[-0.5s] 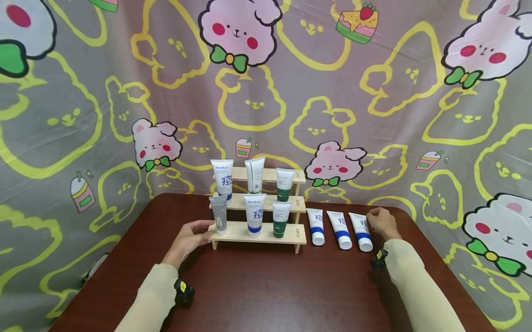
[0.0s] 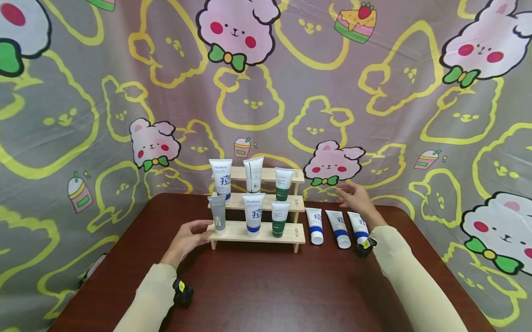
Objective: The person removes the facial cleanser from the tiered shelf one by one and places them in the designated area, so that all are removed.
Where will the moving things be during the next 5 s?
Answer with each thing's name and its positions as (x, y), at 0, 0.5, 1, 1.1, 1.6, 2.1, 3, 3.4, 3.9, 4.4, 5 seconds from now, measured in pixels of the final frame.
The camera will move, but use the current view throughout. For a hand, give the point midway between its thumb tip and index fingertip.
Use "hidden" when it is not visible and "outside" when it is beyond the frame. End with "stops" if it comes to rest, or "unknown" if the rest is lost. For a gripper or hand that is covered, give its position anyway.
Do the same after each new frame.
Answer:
small white and green cleanser tube: (283, 184) (283, 184) (283, 184) (283, 184) (283, 184) (296, 182) (326, 184) (338, 189) (355, 197) (366, 204) (377, 212)
right hand: (337, 189) (296, 188) (283, 189) (284, 189) (285, 188) (297, 184) (327, 186) (340, 189) (357, 198) (368, 205) (380, 214)

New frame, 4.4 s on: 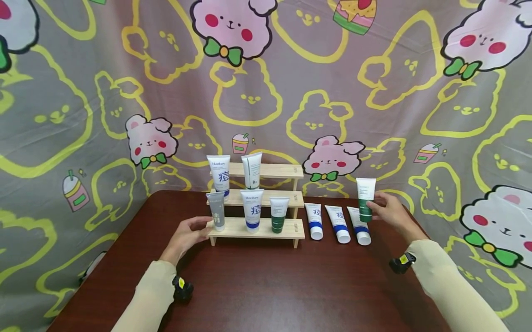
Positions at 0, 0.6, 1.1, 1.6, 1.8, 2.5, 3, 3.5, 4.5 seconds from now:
small white and green cleanser tube: (366, 199) (376, 207) (381, 217) (381, 226) stops
right hand: (368, 200) (380, 209) (387, 217) (387, 224) (386, 225) (386, 225) (386, 225) (386, 225) (381, 211)

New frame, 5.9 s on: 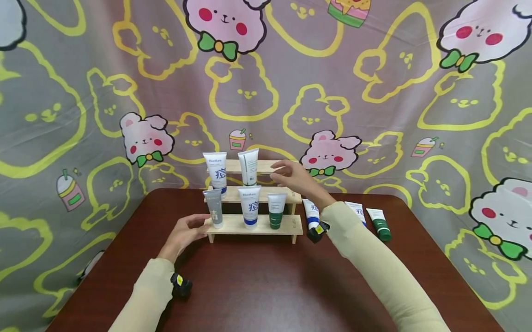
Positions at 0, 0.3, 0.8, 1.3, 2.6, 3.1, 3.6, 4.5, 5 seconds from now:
tall white cleanser tube with green cap: (249, 168) (249, 168) (250, 168) (255, 168) (307, 165) (331, 170) (349, 177) (379, 193) (390, 198)
right hand: (271, 172) (258, 171) (250, 174) (255, 172) (306, 165) (330, 168) (351, 173) (382, 188) (392, 195)

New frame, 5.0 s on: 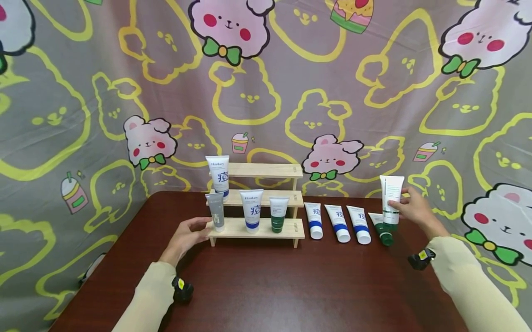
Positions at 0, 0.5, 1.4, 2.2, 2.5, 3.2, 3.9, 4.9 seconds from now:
tall white cleanser tube with green cap: (391, 202) (399, 208) (403, 218) (405, 219) (403, 223) (401, 228) stops
right hand: (394, 199) (403, 205) (410, 215) (410, 215) (410, 218) (408, 222) (411, 223) (381, 198)

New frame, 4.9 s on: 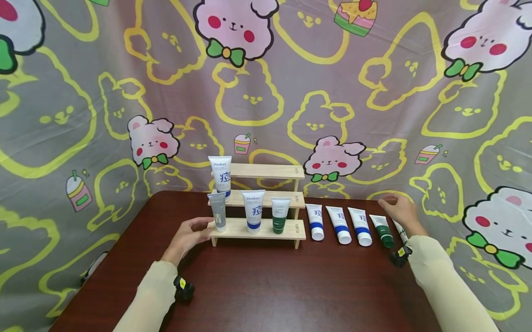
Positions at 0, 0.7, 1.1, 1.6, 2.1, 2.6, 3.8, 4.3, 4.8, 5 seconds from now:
white and blue cleanser tube: (221, 175) (221, 175) (221, 175) (221, 175) (221, 175) (221, 175) (222, 175) (226, 172) (238, 158) (244, 152)
right hand: (382, 200) (332, 182) (307, 176) (277, 176) (253, 174) (236, 175) (222, 178) (228, 173) (238, 156) (245, 149)

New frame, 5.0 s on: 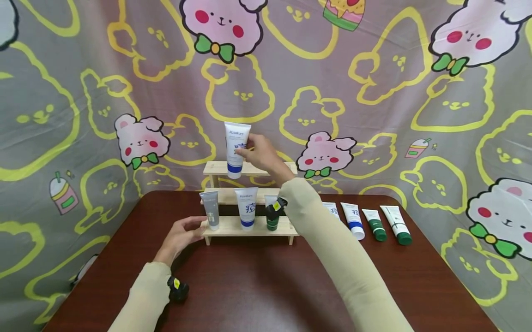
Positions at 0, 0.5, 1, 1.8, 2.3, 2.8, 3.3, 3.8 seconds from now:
white and blue cleanser tube: (236, 149) (266, 142) (295, 157) (330, 185) (344, 199) (355, 206) (368, 215) (386, 228)
right hand: (236, 147) (265, 140) (295, 154) (329, 181) (342, 193) (355, 201) (367, 210) (385, 224)

